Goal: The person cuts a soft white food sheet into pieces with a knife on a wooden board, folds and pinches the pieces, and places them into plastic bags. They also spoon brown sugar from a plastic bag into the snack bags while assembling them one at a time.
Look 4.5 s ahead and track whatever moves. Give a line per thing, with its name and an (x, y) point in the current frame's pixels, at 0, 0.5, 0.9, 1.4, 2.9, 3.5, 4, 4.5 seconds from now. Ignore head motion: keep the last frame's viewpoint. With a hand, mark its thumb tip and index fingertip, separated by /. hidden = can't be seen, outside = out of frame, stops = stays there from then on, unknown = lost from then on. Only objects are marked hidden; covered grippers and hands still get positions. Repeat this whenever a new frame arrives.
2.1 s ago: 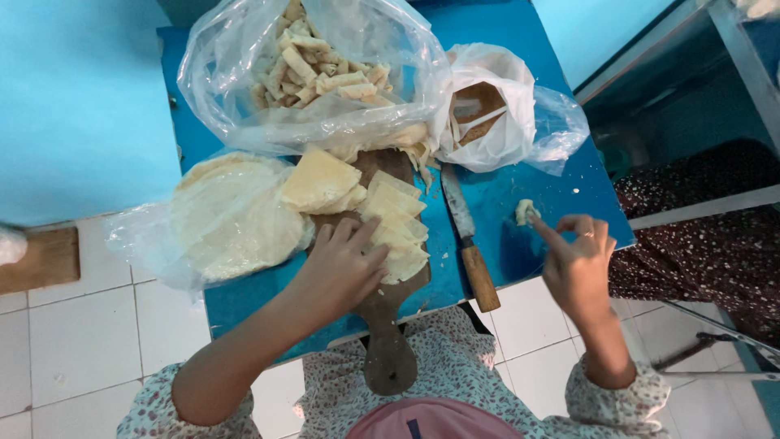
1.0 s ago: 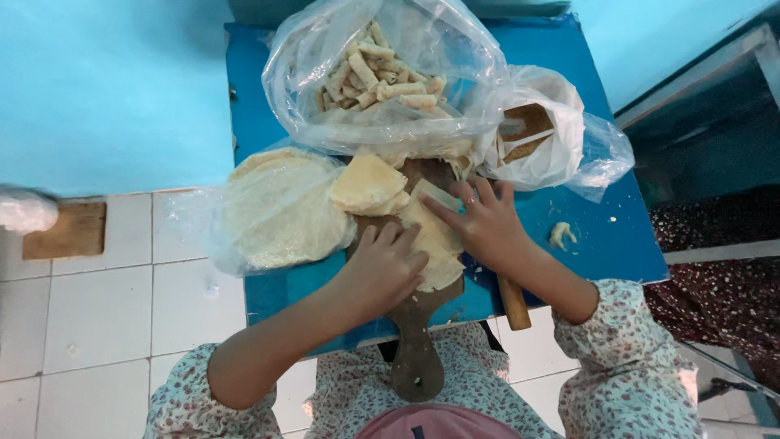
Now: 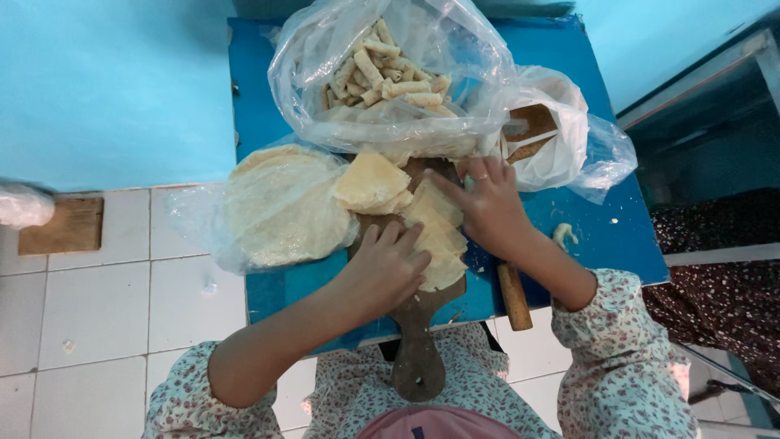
white plastic spoon: (518, 126) (518, 126) (518, 126) (518, 126) hidden hidden (536, 114) (547, 123)
left hand: (419, 281)/(419, 260) (419, 283)/(420, 260) (419, 282)/(419, 261) (421, 280)/(421, 261) (434, 276)/(435, 258) (438, 273)/(442, 248) (443, 268)/(446, 244) (440, 262)/(434, 244)
right hand: (469, 203)/(431, 173) (473, 208)/(428, 181) (479, 200)/(434, 176) (475, 256)/(435, 231) (511, 155)/(524, 138) (565, 116)/(584, 96) (551, 120)/(570, 99) (601, 123)/(628, 102)

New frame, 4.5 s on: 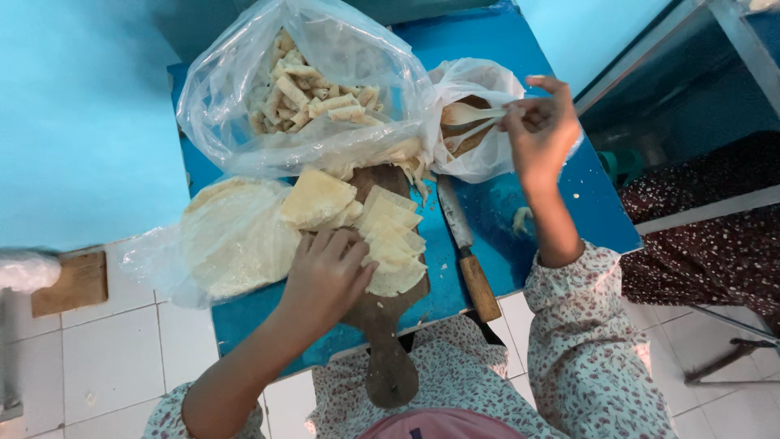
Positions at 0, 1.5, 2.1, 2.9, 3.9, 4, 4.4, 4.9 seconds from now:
white plastic spoon: (478, 113) (474, 188) (442, 122) stops
left hand: (372, 269)/(362, 253) (369, 277)/(363, 264) (374, 279)/(370, 266) (369, 280)/(369, 262) (368, 293)/(372, 282) (370, 292)/(372, 282) (366, 281)/(367, 276) (370, 288)/(369, 275)
right hand: (514, 107)/(532, 83) (501, 203)/(521, 202) (403, 279)/(414, 257) (383, 286)/(389, 266) (396, 294)/(392, 256) (396, 290)/(385, 252) (392, 275)/(381, 230) (393, 284)/(385, 258)

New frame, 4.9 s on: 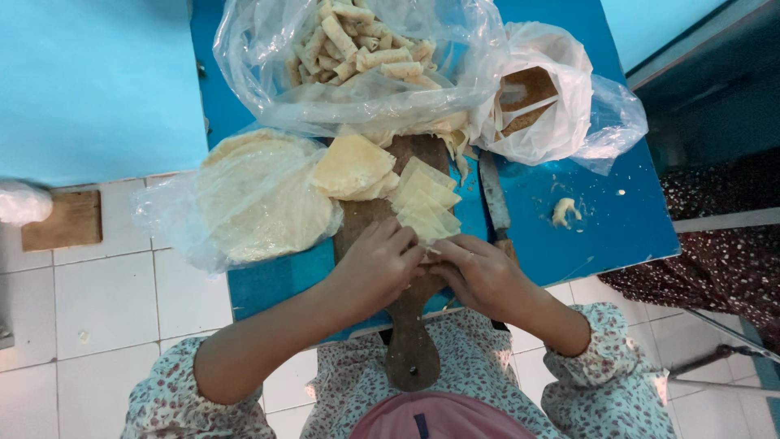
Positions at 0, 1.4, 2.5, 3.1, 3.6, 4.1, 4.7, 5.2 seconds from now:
thin pale pastry wrapper piece: (433, 224) (433, 224) (433, 224) (433, 224) (433, 224) (433, 224) (427, 229) (430, 252)
left hand: (412, 273)/(413, 259) (409, 239)/(410, 229) (428, 289)/(425, 277) (416, 268)/(420, 258) (396, 239)/(405, 223) (398, 248)/(392, 228) (412, 240)/(405, 227) (415, 259)/(410, 248)
right hand: (438, 272)/(438, 244) (432, 267)/(434, 245) (441, 284)/(438, 261) (442, 291)/(447, 279) (440, 258)/(433, 238) (450, 117)/(474, 62) (450, 237)/(453, 218) (478, 227)/(483, 202)

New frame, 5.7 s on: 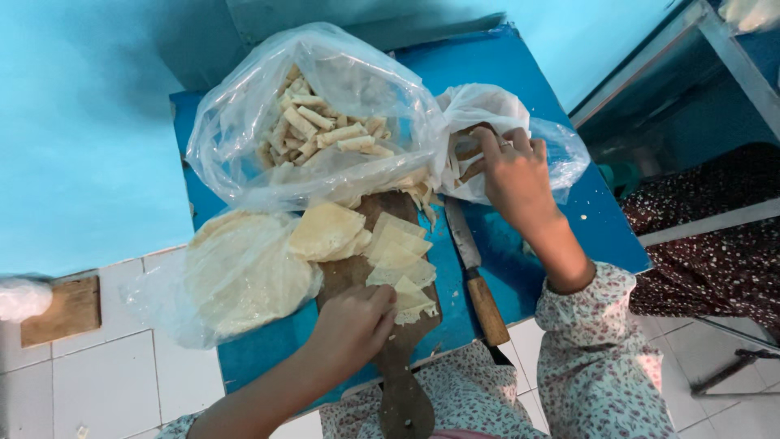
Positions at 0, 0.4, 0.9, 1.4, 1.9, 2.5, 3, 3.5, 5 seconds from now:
white plastic bag of brown sugar: (483, 139) (487, 138) (489, 137) (477, 121) (482, 138) stops
right hand: (490, 161)/(480, 130) (511, 146)/(500, 124) (482, 195)/(467, 162) (508, 121)/(503, 80) (490, 205)/(478, 178) (520, 128)/(517, 70) (452, 128)/(436, 84) (454, 128)/(437, 93) (538, 186)/(565, 157)

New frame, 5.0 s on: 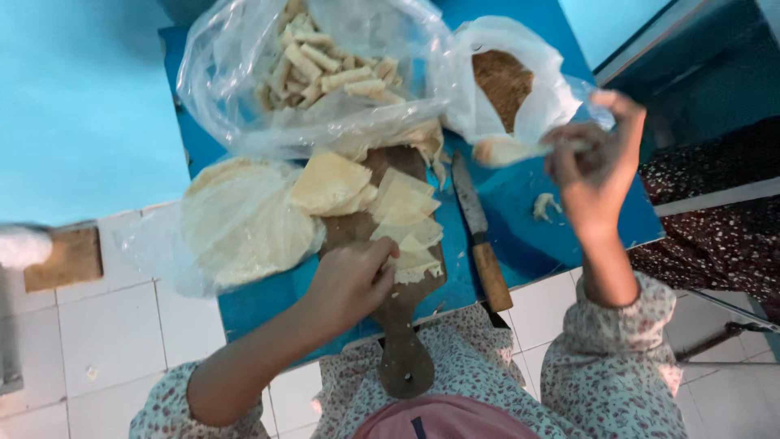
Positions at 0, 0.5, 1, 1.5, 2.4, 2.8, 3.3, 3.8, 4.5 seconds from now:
white plastic spoon: (524, 149) (426, 257) (427, 257) (527, 96) (515, 106) stops
left hand: (391, 268)/(390, 255) (388, 270)/(386, 251) (390, 269)/(387, 253) (394, 271)/(394, 251) (396, 272)/(395, 257) (398, 270)/(394, 264) (395, 278)/(394, 270) (398, 277)/(403, 265) (398, 285)/(402, 267)
right hand: (562, 140)/(597, 108) (459, 264)/(458, 251) (458, 297)/(463, 284) (528, 146)/(583, 111) (418, 266)/(441, 250) (418, 262)/(444, 244) (412, 272)/(431, 266) (410, 275)/(432, 268) (415, 275)/(420, 259)

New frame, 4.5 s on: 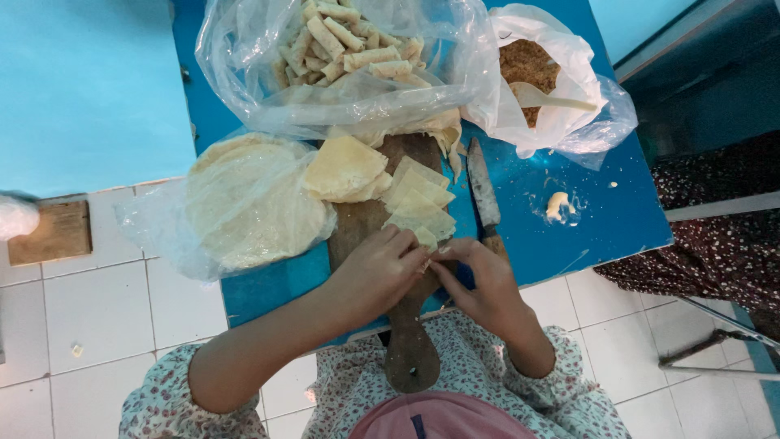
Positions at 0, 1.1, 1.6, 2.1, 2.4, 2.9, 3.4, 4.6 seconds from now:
thin pale pastry wrapper piece: (429, 249) (428, 246) (424, 242) (424, 239) (426, 241) (416, 240) (402, 224) hidden
left hand: (417, 278)/(423, 260) (406, 271)/(413, 254) (407, 264)/(421, 245) (405, 253)/(420, 237) (405, 254)/(414, 245) (403, 245)/(410, 237) (389, 228)/(395, 210) (402, 238)/(394, 205)
right hand: (435, 269)/(442, 252) (434, 265)/(435, 241) (437, 254)/(442, 218) (438, 248)/(435, 218) (448, 259)/(443, 238) (427, 277)/(426, 246) (440, 244)/(415, 203) (533, 64)/outside

